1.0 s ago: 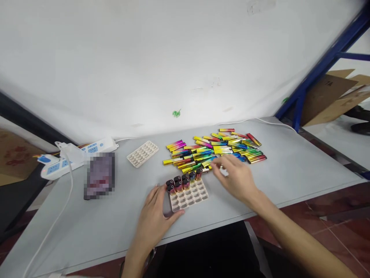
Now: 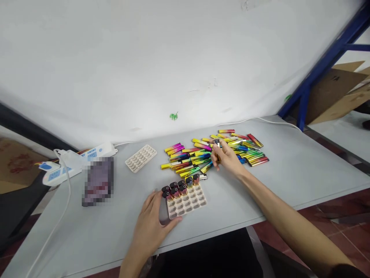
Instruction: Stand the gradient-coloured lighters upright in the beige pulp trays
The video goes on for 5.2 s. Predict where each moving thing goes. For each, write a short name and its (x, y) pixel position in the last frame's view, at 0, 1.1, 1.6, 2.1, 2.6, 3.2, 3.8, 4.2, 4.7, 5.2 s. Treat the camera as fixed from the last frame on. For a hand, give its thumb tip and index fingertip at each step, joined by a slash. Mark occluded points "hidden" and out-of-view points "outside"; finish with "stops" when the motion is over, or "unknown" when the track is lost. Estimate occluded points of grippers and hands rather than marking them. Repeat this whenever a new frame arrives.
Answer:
silver-gold gradient lighter: (218, 153) (228, 154) (217, 155) (200, 185) (192, 186) (190, 188) stops
silver-gold gradient lighter: (200, 178) (200, 178) (200, 178) (200, 178) (200, 178) (200, 178) (199, 177) (202, 175) (220, 159) (222, 163)
right hand: (214, 144)/(212, 147) (227, 141)/(228, 159) (215, 151)/(218, 154) (199, 189)/(200, 179) (193, 190)/(192, 181) (212, 155)/(214, 157) (204, 180)/(203, 174) (205, 178)/(205, 174) (220, 154)/(217, 164) (219, 154)/(224, 171)

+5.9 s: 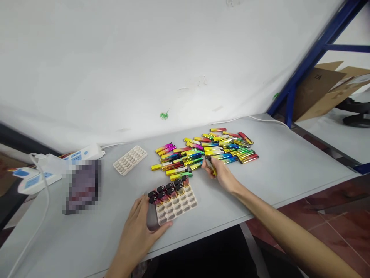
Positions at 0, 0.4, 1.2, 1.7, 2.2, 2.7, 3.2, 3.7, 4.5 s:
beige pulp tray: (175, 205) (176, 205) (177, 205) (177, 206) (177, 205) (177, 205) (177, 204) (185, 195) (182, 203)
silver-gold gradient lighter: (211, 168) (194, 187) (196, 180) stops
green-gold gradient lighter: hidden hidden hidden (207, 153) (214, 150) (215, 151) (217, 151) (214, 150) (170, 201)
left hand: (166, 218)/(152, 197) (167, 218)/(153, 196) (166, 219)/(152, 196) (166, 219)/(153, 197) (166, 219)/(153, 196) (165, 219)/(153, 197) (168, 217)/(153, 195) (178, 210)/(162, 187) (177, 211)/(162, 186)
right hand: (210, 157)/(206, 171) (194, 191)/(192, 184) (202, 158)/(202, 161) (204, 156)/(204, 151) (212, 140)/(209, 144) (214, 139)/(214, 156) (217, 138)/(218, 157) (217, 139)/(213, 156) (171, 205)/(171, 199)

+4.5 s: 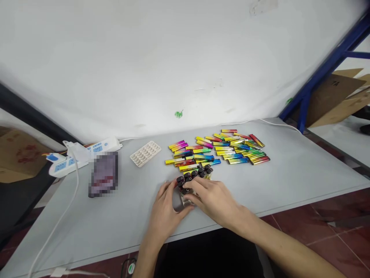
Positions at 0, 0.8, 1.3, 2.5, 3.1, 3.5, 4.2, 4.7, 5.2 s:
blue-gold gradient lighter: hidden hidden (222, 151) (227, 155) (224, 156) (220, 153) (190, 186) (191, 189) (191, 189)
right hand: (187, 195)/(186, 190) (211, 152)/(211, 152) (226, 143)/(224, 145) (225, 145)/(228, 160) (222, 145)/(225, 161) (220, 152)/(219, 157) (195, 191)/(194, 188) (210, 162)/(206, 163) (211, 160)/(213, 158)

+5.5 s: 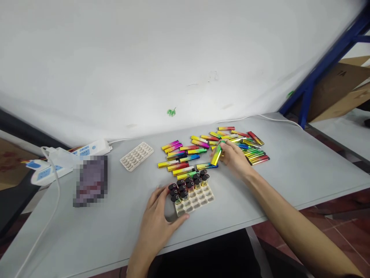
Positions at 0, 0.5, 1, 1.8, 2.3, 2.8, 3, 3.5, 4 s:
green-gold gradient lighter: (217, 155) (219, 153) (221, 155) (221, 157) (221, 166) (194, 193) (193, 193) stops
right hand: (220, 143)/(218, 146) (219, 143)/(211, 151) (220, 144)/(219, 162) (219, 145)/(222, 163) (217, 159)/(220, 161) (196, 198)/(194, 189) (193, 199)/(192, 191) (215, 176)/(215, 174) (213, 151)/(214, 152)

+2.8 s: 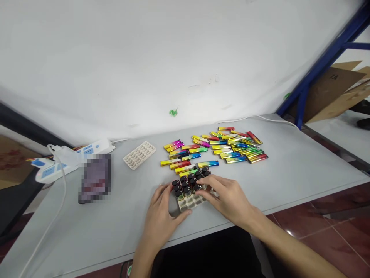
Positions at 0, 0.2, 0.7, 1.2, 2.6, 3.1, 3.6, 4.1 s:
silver-gold gradient lighter: hidden hidden hidden hidden (209, 156) (208, 153) (217, 151) (217, 151)
right hand: (199, 193)/(197, 185) (197, 194)/(195, 187) (217, 172)/(216, 171) (214, 150)/(215, 151) (212, 156)/(207, 152) (212, 153)/(207, 145) (214, 147)/(214, 153) (215, 148)/(214, 151)

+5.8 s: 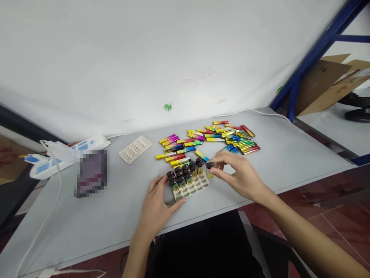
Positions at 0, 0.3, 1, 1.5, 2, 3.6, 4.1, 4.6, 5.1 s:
beige pulp tray: (190, 185) (191, 187) (186, 195) (176, 191) (177, 188) stops
silver-gold gradient lighter: (210, 169) (196, 177) (183, 178) stops
red-gold gradient lighter: (175, 158) (175, 158) (175, 158) (175, 158) (179, 157) (204, 150) (198, 167) (191, 172) (189, 173)
left hand: (181, 197)/(167, 177) (182, 198)/(168, 177) (176, 208)/(163, 182) (165, 202)/(155, 179) (168, 199)/(157, 177) (168, 199)/(155, 179) stops
right hand: (211, 171)/(209, 167) (199, 179)/(197, 175) (203, 184)/(200, 182) (186, 157)/(184, 155) (185, 154)/(188, 153) (206, 138)/(203, 156) (197, 173)/(198, 167) (193, 176)/(197, 172) (246, 151)/(249, 155)

